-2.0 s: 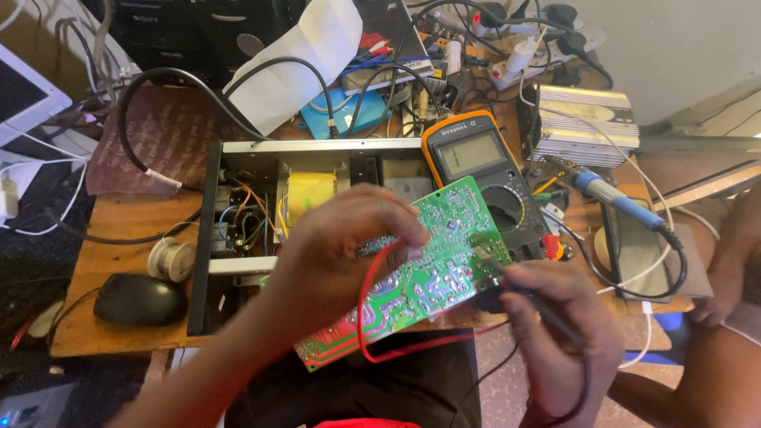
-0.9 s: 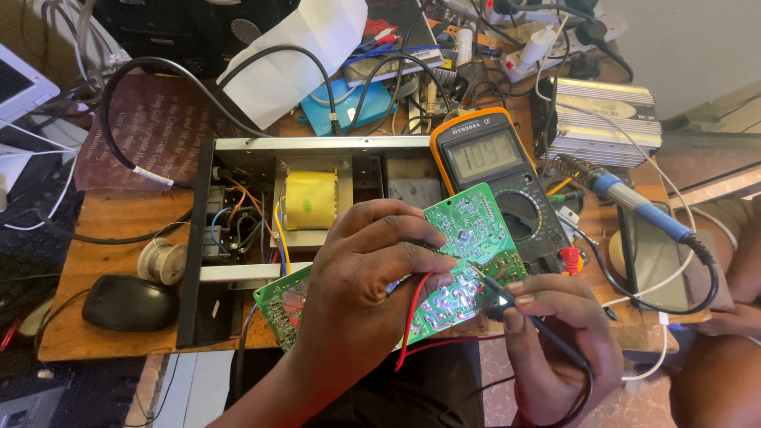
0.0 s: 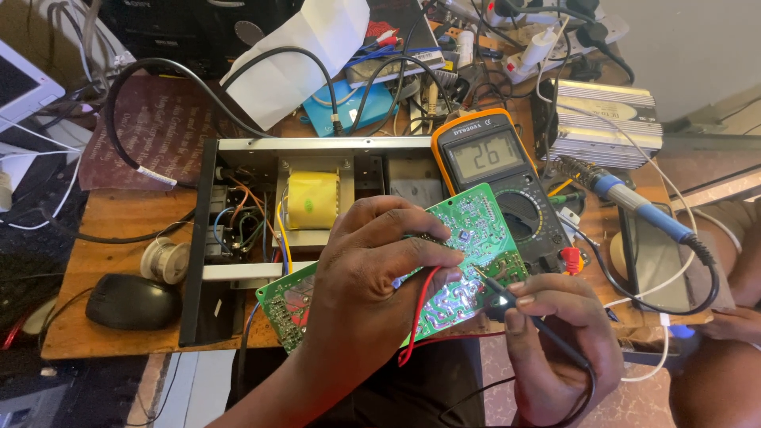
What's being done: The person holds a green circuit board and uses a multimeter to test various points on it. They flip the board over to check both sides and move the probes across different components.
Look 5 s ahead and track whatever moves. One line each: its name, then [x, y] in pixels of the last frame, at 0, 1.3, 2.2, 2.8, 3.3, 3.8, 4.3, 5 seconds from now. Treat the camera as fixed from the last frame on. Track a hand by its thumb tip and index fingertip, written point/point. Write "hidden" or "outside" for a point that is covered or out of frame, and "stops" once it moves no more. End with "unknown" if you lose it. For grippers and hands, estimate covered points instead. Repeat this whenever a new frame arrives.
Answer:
green circuit board: [400, 273] [400, 275] [401, 275] [408, 285] [400, 288] [385, 291] [392, 283] [393, 284]
red multimeter probe: [448, 265] [454, 265] [453, 267] [414, 249] [316, 274] [304, 253] [310, 237] [318, 245]
black multimeter probe: [523, 310] [524, 314] [524, 310] [560, 280] [542, 261] [513, 261] [468, 275] [465, 280]
left hand: [463, 266]/[460, 261] [466, 265]/[469, 260] [467, 268]/[468, 264] [426, 265]/[426, 253] [318, 288]/[319, 277] [308, 266]/[308, 258] [318, 245]/[317, 236] [322, 252]/[322, 245]
right hand: [512, 307]/[523, 309] [506, 307]/[518, 310] [510, 304]/[520, 308] [549, 284]/[553, 260] [523, 261]/[540, 246] [496, 249]/[513, 252] [444, 272]/[461, 265] [453, 282]/[461, 273]

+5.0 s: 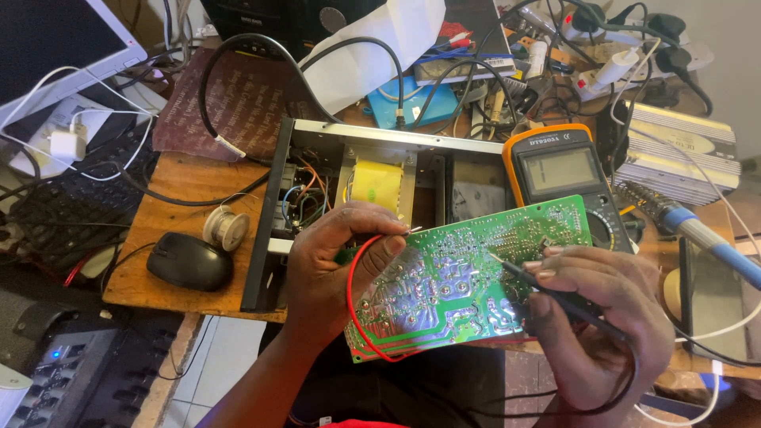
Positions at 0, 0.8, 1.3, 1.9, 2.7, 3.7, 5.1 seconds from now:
green circuit board: [468, 282] [468, 283] [462, 280] [469, 283] [473, 302] [462, 397] [469, 412]
red multimeter probe: [397, 233] [399, 234] [390, 222] [395, 221] [345, 244] [324, 316] [385, 402]
black multimeter probe: [545, 289] [508, 304] [554, 304] [642, 308] [692, 314] [647, 379] [609, 418]
left hand: [401, 240]/[400, 234] [401, 239]/[400, 234] [398, 224]/[401, 222] [400, 225]/[402, 220] [346, 255]/[350, 243] [331, 314]/[338, 311] [400, 391]/[411, 397]
right hand: [533, 289]/[540, 282] [496, 302]/[505, 288] [563, 316]/[566, 296] [560, 319]/[606, 281] [589, 368]/[661, 344] outside outside

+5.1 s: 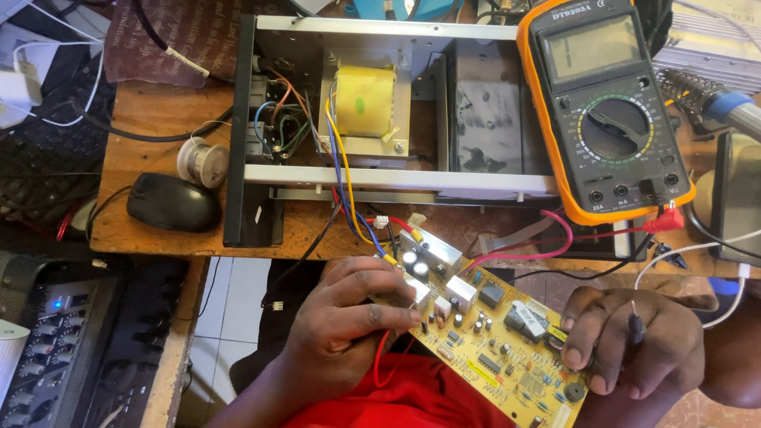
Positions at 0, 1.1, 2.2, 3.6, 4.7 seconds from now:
green circuit board: [482, 331] [460, 325] [446, 323] [449, 322] [471, 105]
red multimeter probe: [390, 327] [388, 348] [382, 343] [381, 353] [369, 196]
black multimeter probe: [635, 327] [608, 348] [480, 287] hidden [531, 171]
left hand: [406, 315]/[417, 320] [385, 332]/[407, 348] [388, 330]/[399, 349] [394, 338]/[406, 354] [400, 187]/[404, 177]
right hand: [638, 414]/[640, 391] [640, 396]/[615, 412] [464, 285]/[455, 289] [462, 322]/[458, 283] [498, 131]/[499, 158]

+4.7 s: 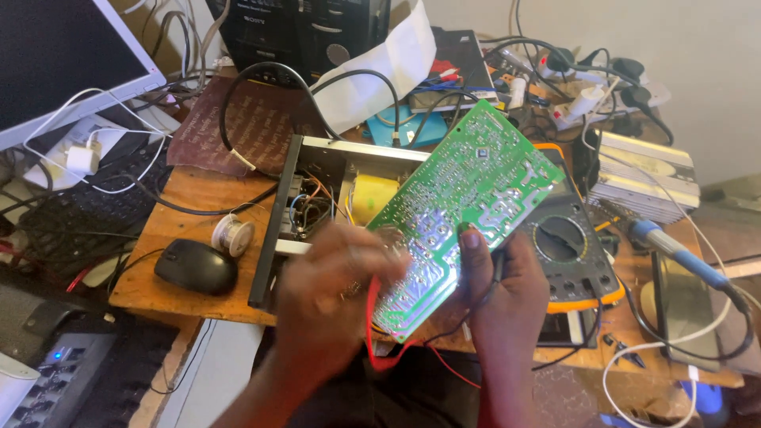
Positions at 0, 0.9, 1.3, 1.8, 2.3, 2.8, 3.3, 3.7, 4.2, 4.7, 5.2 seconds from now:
green circuit board: [454, 214] [485, 234] [489, 246] [495, 255] [499, 257] [497, 258] [498, 258] [498, 258] [497, 258] [494, 261] [491, 259]
red multimeter probe: [383, 269] [434, 278] [444, 300] [452, 305] [453, 306] [459, 302] [461, 300] [460, 301] [460, 300] [456, 306] [467, 285]
black multimeter probe: [497, 264] [531, 303] [530, 308] [537, 324] [533, 332] [541, 337] [539, 338] [540, 336] [539, 333] [539, 326] [544, 325]
left hand: [404, 264]/[408, 257] [450, 278]/[452, 275] [462, 294]/[451, 302] [466, 304]/[455, 310] [463, 300]/[457, 310] [470, 302]/[461, 306] [471, 300]/[467, 303] [469, 296]/[465, 306] [467, 293]/[465, 307] [468, 302]/[463, 310] [480, 289]/[476, 286]
right hand: [472, 234]/[474, 253] [524, 313]/[530, 288] [505, 299]/[507, 283] [512, 316]/[518, 314] [503, 325]/[526, 328] [510, 328]/[533, 330] [508, 328]/[528, 335] [510, 326]/[527, 332] [510, 322]/[532, 327] [518, 313]/[535, 311] [524, 310]/[537, 307]

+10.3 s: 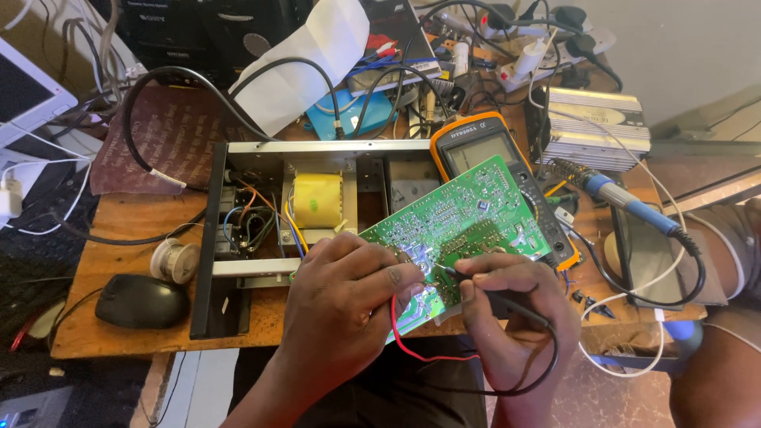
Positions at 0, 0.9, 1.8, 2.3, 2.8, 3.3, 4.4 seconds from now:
red multimeter probe: [408, 287] [409, 283] [407, 285] [410, 282] [385, 265] [370, 268] [379, 265]
black multimeter probe: [487, 294] [489, 288] [481, 285] [483, 282] [520, 309] [461, 292] [465, 291]
left hand: [420, 279]/[422, 278] [423, 280]/[422, 279] [418, 281]/[418, 281] [419, 279]/[420, 280] [399, 269]/[403, 276] [381, 264]/[380, 273] [389, 260]/[390, 267]
right hand: [464, 283]/[480, 287] [467, 276]/[481, 283] [452, 272]/[464, 281] [455, 277]/[467, 284] [499, 297]/[520, 291] [439, 286]/[454, 289] [440, 284]/[451, 287]

